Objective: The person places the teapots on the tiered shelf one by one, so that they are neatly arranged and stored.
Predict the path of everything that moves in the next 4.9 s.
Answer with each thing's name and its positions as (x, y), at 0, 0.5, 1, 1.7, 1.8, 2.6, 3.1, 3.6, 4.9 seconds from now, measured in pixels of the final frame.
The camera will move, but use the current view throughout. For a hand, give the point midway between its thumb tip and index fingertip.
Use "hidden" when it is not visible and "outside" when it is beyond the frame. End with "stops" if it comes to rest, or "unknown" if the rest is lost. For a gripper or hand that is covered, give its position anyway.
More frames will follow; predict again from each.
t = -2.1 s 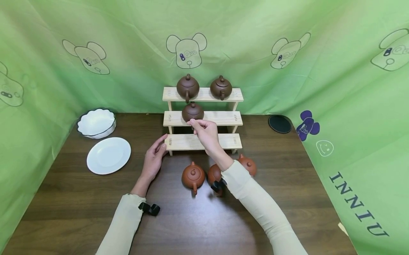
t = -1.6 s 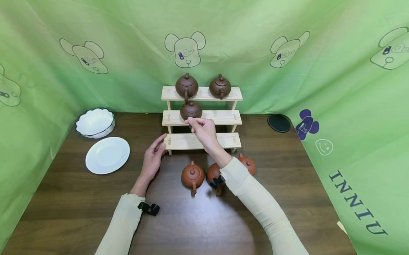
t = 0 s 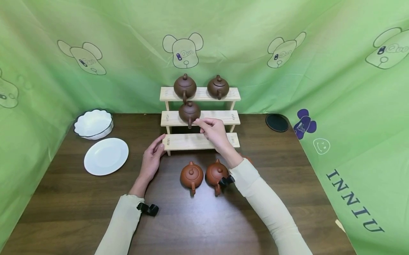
right hand: (197, 121) (212, 126) (226, 133) (240, 147) (244, 147) (259, 165) (257, 177) (250, 182) (252, 173)

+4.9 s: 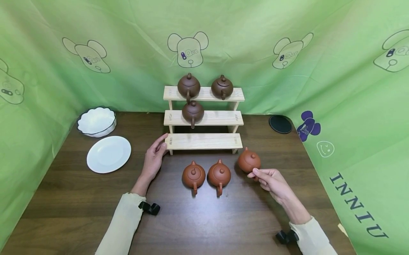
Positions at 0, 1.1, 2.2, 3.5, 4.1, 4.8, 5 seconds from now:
red clay teapot: (249, 161) (238, 135) (229, 118) (227, 113) stops
right hand: (255, 175) (242, 148) (231, 125) (228, 119) (229, 120) (238, 125) (239, 128)

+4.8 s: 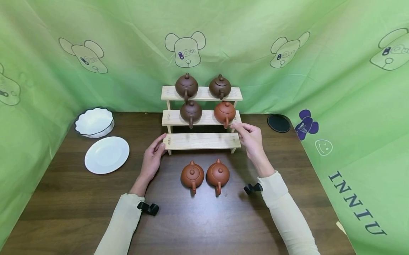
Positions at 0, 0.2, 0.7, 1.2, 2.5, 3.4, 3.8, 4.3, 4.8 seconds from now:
right hand: (236, 124) (237, 128) (237, 137) (235, 153) (228, 188) (220, 192) (220, 193) (220, 192) (221, 186)

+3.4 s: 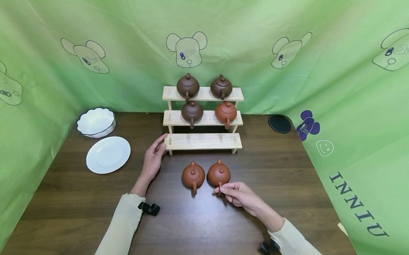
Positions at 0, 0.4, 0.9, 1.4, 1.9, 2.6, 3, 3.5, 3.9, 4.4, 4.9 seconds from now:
red clay teapot: (219, 174) (219, 174) (219, 174) (221, 168) (215, 162) (199, 155) (190, 150) (186, 145) (184, 142) (183, 137) (182, 137)
right hand: (220, 193) (221, 194) (221, 192) (222, 186) (217, 179) (201, 172) (191, 167) (185, 158) (182, 155) (180, 150) (180, 150)

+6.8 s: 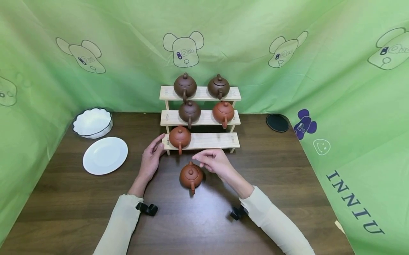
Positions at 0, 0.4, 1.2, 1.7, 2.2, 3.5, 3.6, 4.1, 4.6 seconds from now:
red clay teapot: (191, 176) (191, 176) (191, 176) (191, 176) (191, 175) (193, 176) (193, 176) (202, 168) (209, 156)
right hand: (196, 158) (202, 171) (205, 189) (199, 193) (193, 194) (195, 193) (195, 193) (205, 184) (213, 170)

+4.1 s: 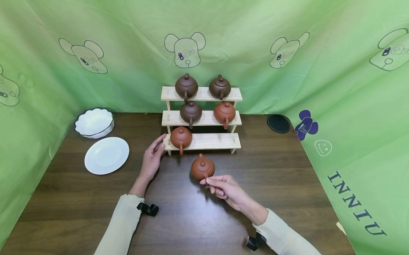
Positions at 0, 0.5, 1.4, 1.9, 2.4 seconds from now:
red clay teapot: (203, 168) (210, 156) (215, 141) (215, 137) (215, 137)
right hand: (205, 184) (214, 170) (218, 151) stops

